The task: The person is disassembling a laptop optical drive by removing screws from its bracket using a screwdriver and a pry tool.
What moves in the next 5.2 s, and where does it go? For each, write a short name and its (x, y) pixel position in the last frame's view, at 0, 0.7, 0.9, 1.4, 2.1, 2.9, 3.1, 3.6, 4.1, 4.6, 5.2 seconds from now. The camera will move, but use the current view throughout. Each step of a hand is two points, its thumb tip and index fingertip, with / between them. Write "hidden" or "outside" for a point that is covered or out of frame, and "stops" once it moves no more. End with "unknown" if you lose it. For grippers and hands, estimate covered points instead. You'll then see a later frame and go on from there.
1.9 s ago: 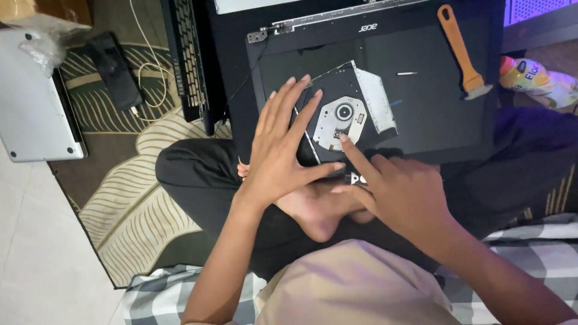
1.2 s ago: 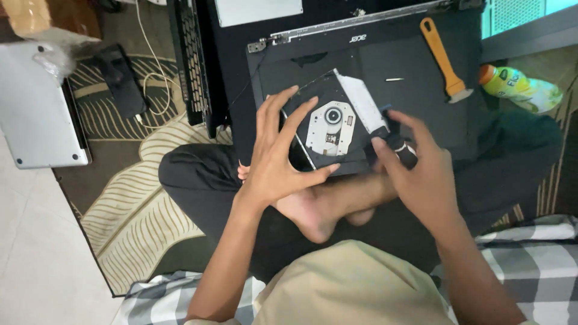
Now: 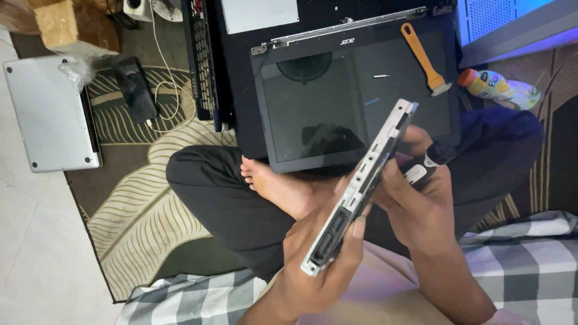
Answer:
laptop optical drive: (361, 185) (388, 211) (377, 205) (347, 204) (347, 217) (328, 190) (332, 191) (312, 163) (315, 137) (318, 146) (317, 147)
black and white screwdriver: (423, 168) (420, 167) (419, 166) (417, 178) (416, 183) (421, 193) (423, 195) (446, 169) (462, 142) (423, 182) (413, 195)
left hand: (358, 229)/(343, 186) (371, 234)/(359, 193) (364, 231)/(353, 190) (355, 206)/(349, 179) (352, 216)/(346, 189) (344, 217)/(310, 201) (346, 212)/(311, 203) (327, 197)/(243, 159) (328, 168)/(256, 148) (336, 174)/(249, 162) (338, 179)/(250, 164)
right hand: (389, 168)/(392, 132) (385, 183)/(380, 139) (384, 176)/(383, 139) (384, 171)/(390, 146) (380, 179)/(385, 151) (387, 179)/(393, 154) (389, 180)/(400, 152) (424, 145)/(419, 125) (442, 151)/(510, 125) (398, 178)/(442, 165) (382, 195)/(401, 161)

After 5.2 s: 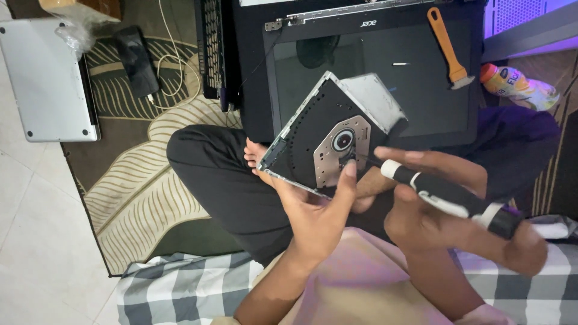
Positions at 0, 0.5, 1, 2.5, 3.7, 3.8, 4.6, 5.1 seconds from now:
black and white screwdriver: (438, 192) (428, 182) (434, 174) (420, 161) (429, 165) (434, 166) (445, 177) (440, 174)
left hand: (352, 169)/(260, 147) (345, 167)/(254, 150) (346, 166)/(253, 150) (348, 164)/(301, 131) (348, 162)/(305, 133) (353, 164)/(311, 132) (359, 168)/(321, 143) (356, 168)/(320, 140)
right hand: (406, 189)/(426, 154) (382, 173)/(392, 155) (416, 174)/(408, 154) (389, 159)/(424, 174) (399, 163)/(500, 176) (397, 160)/(508, 174) (409, 155)/(519, 196) (413, 148)/(510, 180)

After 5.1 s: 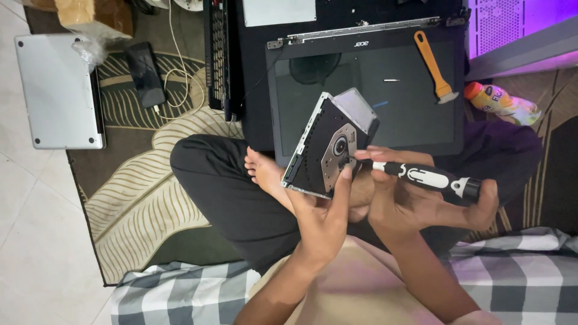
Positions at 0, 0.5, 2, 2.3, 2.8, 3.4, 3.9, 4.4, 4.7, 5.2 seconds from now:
laptop optical drive: (329, 143) (317, 144) (311, 91) (310, 88) (308, 87) (306, 86) (305, 86) (305, 88) stops
black and white screwdriver: (419, 177) (385, 170) (366, 97) (366, 91) (366, 95) (365, 97) (368, 91) (370, 91) (373, 88) (369, 94)
left hand: (348, 174)/(315, 149) (333, 170)/(299, 146) (327, 111)/(282, 92) (324, 106)/(279, 85) (326, 109)/(285, 90) (323, 108)/(286, 90) (323, 108)/(289, 91) (325, 108)/(288, 94) (326, 110)/(290, 94) (327, 114)/(289, 95)
right hand: (397, 155)/(476, 180) (365, 163)/(420, 175) (340, 105)/(405, 79) (338, 105)/(402, 72) (342, 100)/(410, 70) (343, 108)/(410, 81) (343, 101)/(408, 73) (346, 99)/(416, 70) (346, 96)/(422, 67) (345, 102)/(417, 73)

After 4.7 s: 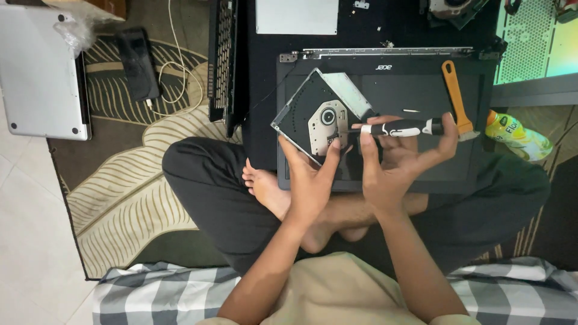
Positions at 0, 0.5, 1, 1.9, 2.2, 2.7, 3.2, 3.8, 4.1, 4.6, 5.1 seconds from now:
black and white screwdriver: (397, 129) (391, 133) (390, 137) (390, 139) (391, 141) (408, 133) (410, 139) (406, 141) (406, 140) (364, 132) (398, 101)
left hand: (342, 142)/(303, 119) (341, 145)/(302, 119) (340, 143)/(300, 116) (338, 144)/(297, 115) (337, 141)/(298, 113) (336, 142)/(297, 118) (320, 141)/(300, 117) (339, 150)/(340, 145) (330, 145)/(333, 146) (326, 144)/(328, 161) (306, 140)/(318, 154)
right hand: (365, 130)/(458, 117) (363, 135)/(450, 123) (361, 136)/(443, 128) (364, 138)/(446, 129) (364, 139)/(446, 132) (379, 134)/(463, 127) (383, 142)/(459, 128) (376, 143)/(458, 130) (381, 145)/(471, 123) (337, 158)/(330, 149) (366, 136)/(367, 129)

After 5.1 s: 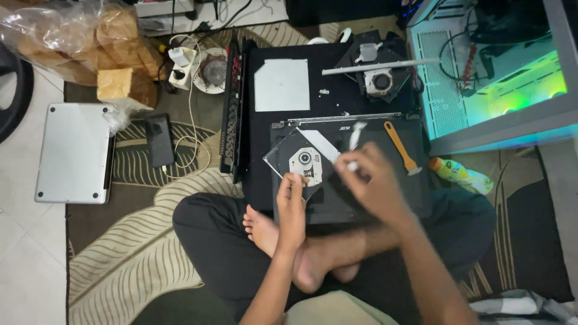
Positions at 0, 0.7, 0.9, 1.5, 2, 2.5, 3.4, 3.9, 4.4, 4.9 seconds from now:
laptop optical drive: (301, 158) (301, 158) (301, 158) (301, 158) (301, 158) (301, 158) (305, 182) stops
black and white screwdriver: (355, 143) (385, 105) (388, 92) (340, 66) (335, 68) (368, 72) (385, 155) (388, 153) (391, 152) (393, 152)
small metal bracket: (324, 91) (324, 91) (324, 91) (324, 91) (320, 91) (333, 96) (343, 169) hidden hidden hidden
left hand: (295, 175)/(305, 185) (297, 174)/(304, 181) (301, 174)/(308, 171) (301, 179)/(308, 181) (300, 176)/(310, 175) (302, 173)/(309, 167) (320, 220)/(310, 191) (353, 173)/(351, 166) (342, 156)/(345, 148) (357, 164)/(356, 163)
right hand: (338, 169)/(338, 164) (371, 130)/(364, 121) (371, 108)/(414, 67) (326, 78)/(348, 47) (324, 80)/(344, 49) (352, 83)/(390, 50) (373, 161)/(416, 137) (377, 158)/(418, 135) (379, 156)/(423, 137) (379, 157)/(425, 137)

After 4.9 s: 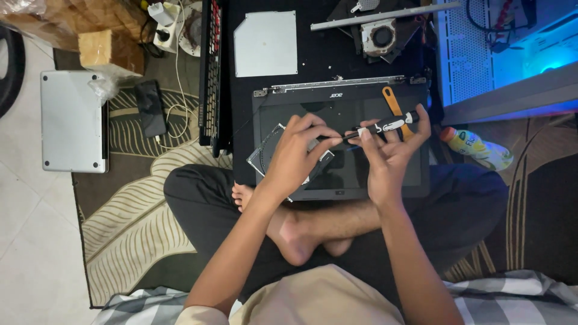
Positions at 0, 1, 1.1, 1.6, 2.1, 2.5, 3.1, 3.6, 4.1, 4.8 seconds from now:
black and white screwdriver: (384, 126) (390, 126) (391, 126) (391, 128) (399, 249) (385, 258) (359, 248) (370, 205) (343, 151) (337, 146)
left hand: (338, 141)/(338, 139) (336, 115)/(328, 116) (336, 116)/(329, 116) (324, 143)/(322, 139) (310, 204)/(318, 204) (315, 218)/(321, 218) (310, 215)/(311, 230) (285, 206)/(296, 196) (276, 200)/(252, 187) (292, 183)/(241, 157)
right hand: (367, 131)/(423, 108) (377, 130)/(435, 110) (377, 129)/(436, 110) (374, 131)/(438, 114) (397, 239)/(433, 268) (429, 272)/(359, 242) (336, 237)/(391, 273) (339, 206)/(416, 199) (321, 161)/(375, 131) (322, 156)/(363, 121)

